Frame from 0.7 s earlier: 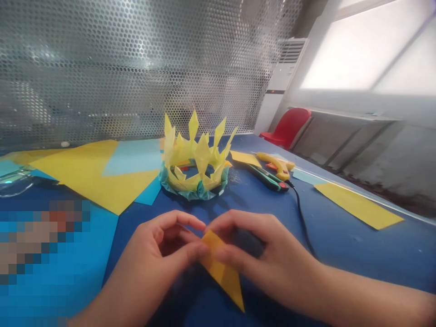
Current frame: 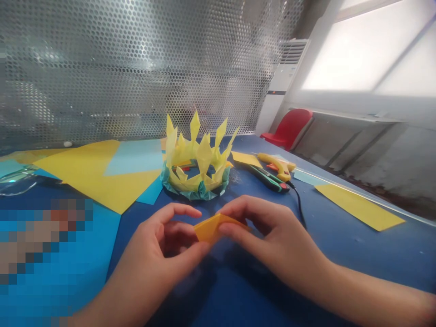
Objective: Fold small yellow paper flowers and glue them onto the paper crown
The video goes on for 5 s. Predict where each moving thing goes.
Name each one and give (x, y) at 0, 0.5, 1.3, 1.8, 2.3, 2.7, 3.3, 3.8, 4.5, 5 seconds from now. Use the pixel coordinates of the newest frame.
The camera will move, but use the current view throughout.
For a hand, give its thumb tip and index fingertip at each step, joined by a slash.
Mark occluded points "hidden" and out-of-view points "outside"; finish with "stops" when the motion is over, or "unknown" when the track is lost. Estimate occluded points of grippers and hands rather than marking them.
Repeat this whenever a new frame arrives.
small folded orange-yellow paper: (215, 228) (213, 245) (205, 256) (208, 260) (211, 252) (208, 254) (211, 248) (208, 252) (205, 248) (208, 251)
left hand: (217, 238)/(203, 219) (210, 228)/(212, 243) (206, 222)/(200, 250) (214, 232)/(220, 257) (228, 260)/(222, 256) (213, 236)/(211, 247) (208, 232)/(209, 228) (208, 232)/(210, 236) (213, 241)/(215, 243) (220, 242)/(209, 262)
right hand: (218, 221)/(215, 220) (226, 239)/(219, 238) (219, 289)/(213, 269) (211, 271)/(220, 253) (211, 263)/(223, 261) (209, 263)/(213, 254) (216, 256)/(228, 254) (216, 256)/(224, 259) (211, 264)/(217, 258) (214, 264)/(213, 258)

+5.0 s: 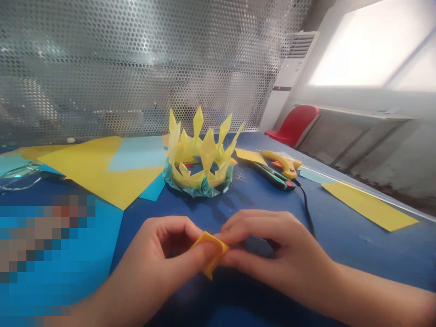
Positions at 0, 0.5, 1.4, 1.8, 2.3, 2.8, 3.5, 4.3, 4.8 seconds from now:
small folded orange-yellow paper: (213, 250) (218, 245) (226, 264) (210, 232) (212, 233) (214, 244) (209, 228) (210, 239) (206, 233)
left hand: (225, 241)/(213, 261) (219, 243)/(223, 249) (226, 259)/(223, 275) (219, 235)/(221, 238) (224, 245)/(221, 243) (232, 260)/(219, 257) (216, 224)/(219, 217) (224, 249)/(228, 262) (213, 240)/(215, 219)
right hand: (219, 263)/(217, 256) (216, 236)/(228, 251) (224, 239)/(247, 272) (219, 234)/(221, 236) (225, 239)/(236, 234) (219, 250)/(240, 246) (233, 235)/(220, 223) (227, 243)/(229, 245) (213, 250)/(216, 234)

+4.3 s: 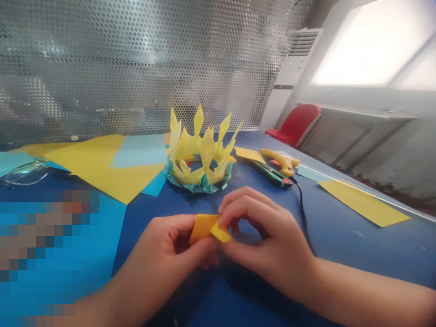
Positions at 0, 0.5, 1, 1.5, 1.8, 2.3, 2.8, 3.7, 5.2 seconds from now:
small folded orange-yellow paper: (208, 229) (204, 223) (207, 225) (207, 223) (208, 218) (217, 239) (205, 227) (212, 234) (203, 232)
left hand: (220, 238)/(223, 249) (210, 231)/(213, 212) (217, 236)/(219, 220) (221, 230)/(224, 220) (218, 221)/(201, 198) (217, 224)/(199, 194) (209, 215)/(198, 192) (212, 220)/(204, 226) (220, 236)/(206, 198)
right hand: (223, 233)/(225, 234) (210, 236)/(213, 224) (210, 234)/(227, 235) (213, 231)/(238, 243) (216, 228)/(223, 234) (232, 218)/(226, 229) (218, 231)/(207, 226) (212, 236)/(213, 230) (211, 242)/(220, 238)

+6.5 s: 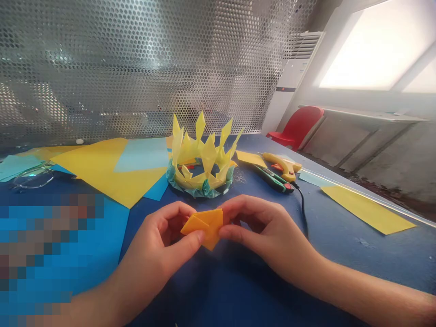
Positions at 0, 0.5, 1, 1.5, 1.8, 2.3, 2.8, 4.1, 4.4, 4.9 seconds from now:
small folded orange-yellow paper: (206, 226) (209, 226) (210, 232) (206, 235) (206, 233) (206, 231) (209, 238) (205, 235) stops
left hand: (210, 227)/(203, 230) (214, 228)/(210, 220) (217, 232)/(212, 237) (217, 241)/(215, 234) (215, 239)/(213, 243) (215, 239)/(216, 231) (220, 233)/(215, 254) (214, 223)/(216, 230) (212, 221)/(216, 228) (207, 225)/(219, 223)
right hand: (216, 233)/(218, 219) (223, 225)/(224, 216) (222, 229)/(221, 222) (223, 231)/(220, 233) (219, 240)/(217, 230) (211, 241)/(216, 246) (216, 241)/(221, 251) (231, 243)/(221, 249) (229, 235)/(219, 242) (219, 237)/(217, 241)

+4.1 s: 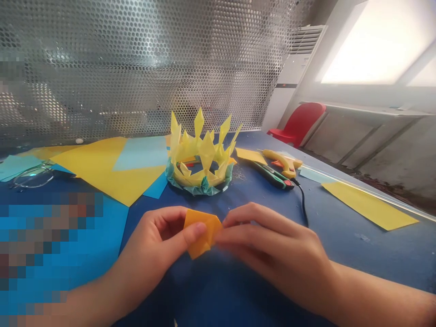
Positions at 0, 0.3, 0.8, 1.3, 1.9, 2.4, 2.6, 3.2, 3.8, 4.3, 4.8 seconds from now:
small folded orange-yellow paper: (202, 232) (201, 231) (202, 232) (202, 230) (204, 243) (205, 239) (204, 238) (203, 235) (202, 235) (203, 242) (203, 245)
left hand: (211, 220)/(214, 226) (210, 218)/(214, 225) (205, 222)/(217, 220) (212, 236)/(221, 222) (215, 229)/(221, 223) (205, 227)/(219, 217) (205, 229)/(216, 215) (210, 228)/(209, 215) (210, 233)/(204, 209) (214, 232)/(207, 213) (214, 235)/(210, 227)
right hand: (228, 240)/(218, 245) (227, 232)/(217, 239) (217, 233)/(214, 238) (215, 241)/(217, 239) (216, 238)/(222, 230) (215, 224)/(214, 214) (214, 225)/(216, 215) (222, 229)/(222, 230) (211, 243)/(220, 234) (219, 233)/(221, 233) (212, 233)/(221, 226)

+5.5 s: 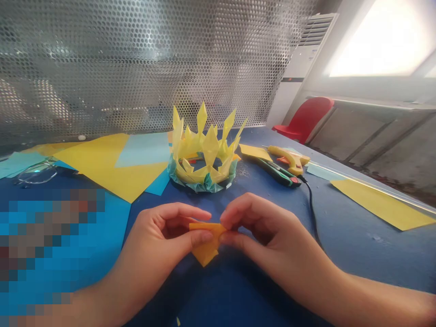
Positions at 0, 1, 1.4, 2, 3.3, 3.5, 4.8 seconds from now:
small folded orange-yellow paper: (206, 242) (221, 238) (209, 219) (210, 221) (207, 231) (205, 231) (209, 234)
left hand: (214, 229)/(209, 219) (219, 228)/(216, 235) (211, 214)/(207, 218) (211, 216)/(210, 210) (230, 232)/(219, 237) (229, 241)/(219, 225) (224, 231)/(215, 199)
right hand: (223, 233)/(224, 227) (224, 229)/(226, 209) (223, 226)/(226, 228) (232, 232)/(222, 239) (226, 227)/(228, 220) (223, 232)/(225, 234) (230, 236)/(217, 241)

